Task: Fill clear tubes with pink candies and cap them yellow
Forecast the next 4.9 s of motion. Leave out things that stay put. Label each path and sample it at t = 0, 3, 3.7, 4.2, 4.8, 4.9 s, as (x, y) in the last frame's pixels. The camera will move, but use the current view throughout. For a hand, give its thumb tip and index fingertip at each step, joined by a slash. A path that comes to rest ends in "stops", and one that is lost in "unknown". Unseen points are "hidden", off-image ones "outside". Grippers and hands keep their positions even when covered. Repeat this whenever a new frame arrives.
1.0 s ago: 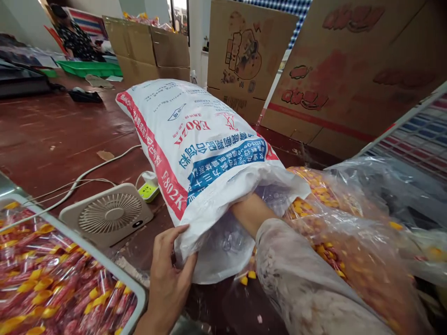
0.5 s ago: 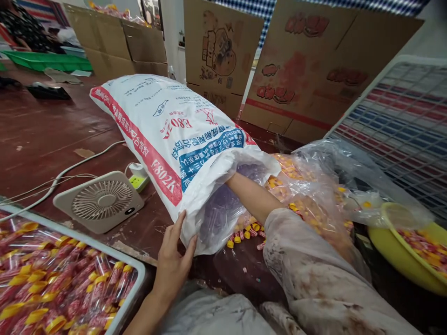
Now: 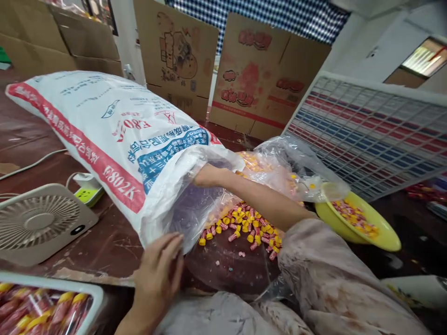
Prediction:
bunch of clear candy tubes with yellow caps: hidden hidden (226, 234) (237, 252) (225, 253) (223, 253)
left hand: (181, 249)/(184, 232) (199, 251)/(208, 239) (233, 236)/(232, 232) (242, 259)/(239, 258) (213, 239)/(217, 225) (215, 235)/(217, 222)
right hand: (192, 183)/(190, 180) (238, 192)/(244, 192) (253, 236)/(252, 236) (236, 263)/(236, 246) (239, 240)/(241, 233) (235, 236)/(235, 233)

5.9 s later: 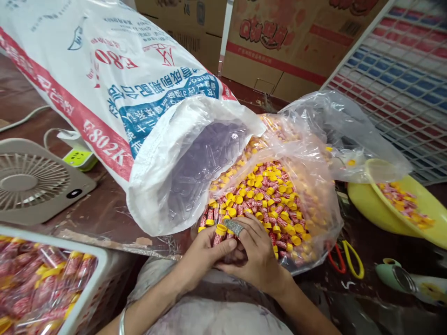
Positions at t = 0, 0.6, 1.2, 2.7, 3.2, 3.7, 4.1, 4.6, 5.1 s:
bunch of clear candy tubes with yellow caps: (221, 234) (185, 227) (186, 231) hidden hidden hidden hidden hidden hidden
bunch of clear candy tubes with yellow caps: hidden hidden hidden hidden hidden hidden hidden (186, 248) (222, 252)
left hand: (243, 242)/(236, 244) (177, 217)/(182, 221) (197, 231)/(203, 221) unknown
right hand: (215, 257)/(225, 231) (249, 236)/(249, 238) (257, 229)/(258, 227) (260, 223)/(263, 222) (259, 223)/(259, 225) (265, 224)/(271, 228) (243, 226)/(247, 222) (240, 236)/(245, 231) (232, 247)/(229, 240)

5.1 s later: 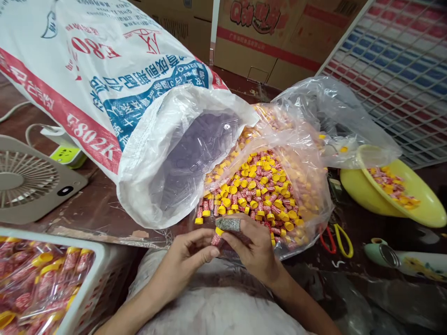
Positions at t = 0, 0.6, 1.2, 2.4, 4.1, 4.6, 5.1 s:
bunch of clear candy tubes with yellow caps: (216, 239) (210, 232) (193, 230) (198, 236) hidden hidden hidden
left hand: (222, 249)/(223, 243) (208, 236)/(218, 231) (211, 229)/(212, 217) (218, 245)/(211, 241) unknown
right hand: (224, 234)/(222, 227) (222, 253)/(234, 215) (225, 226)/(226, 222) (203, 269)/(211, 220) (236, 213)/(240, 214) (232, 219)/(233, 216) (234, 210)/(237, 201)

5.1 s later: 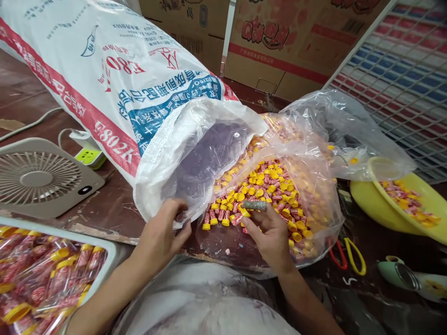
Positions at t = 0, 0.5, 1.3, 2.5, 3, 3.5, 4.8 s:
bunch of clear candy tubes with yellow caps: (180, 219) (214, 228) (190, 196) (204, 218) (203, 197) (209, 234) hidden
left hand: (187, 220)/(190, 212) (220, 233)/(221, 230) (187, 195)/(192, 189) (206, 218)/(211, 213) (192, 195)/(199, 196) (230, 243)/(225, 243) (155, 223)/(170, 216)
right hand: (243, 217)/(246, 208) (210, 246)/(217, 221) (245, 226)/(247, 222) (236, 235)/(245, 207) (253, 228)/(252, 231) (233, 233)/(239, 227) (243, 210)/(240, 211)

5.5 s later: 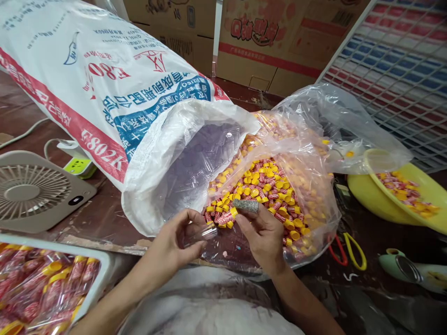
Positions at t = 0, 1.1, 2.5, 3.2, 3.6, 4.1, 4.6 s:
left hand: (210, 238)/(206, 227) (181, 184)/(189, 179) (190, 183)/(196, 186) (223, 245)/(223, 240) (219, 235)/(219, 237) unknown
right hand: (236, 217)/(235, 209) (234, 224)/(231, 223) (226, 225)/(225, 224) (232, 224)/(234, 236) (202, 266)/(214, 223) (237, 211)/(238, 204) (238, 202)/(240, 199)

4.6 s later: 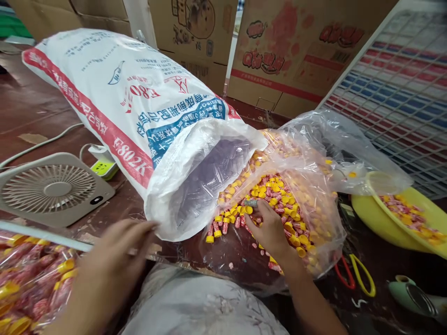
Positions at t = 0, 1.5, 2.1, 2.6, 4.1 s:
clear candy tube with yellow cap: hidden hidden (195, 257) (227, 251) (205, 243)
left hand: (160, 236)/(165, 225) (215, 248)/(216, 237) (204, 255)/(204, 244) (231, 258)/(230, 257) (214, 248)/(209, 242)
right hand: (247, 213)/(249, 210) (236, 226)/(238, 231) (218, 242)/(219, 243) (232, 237)/(226, 234) (233, 268)/(234, 261)

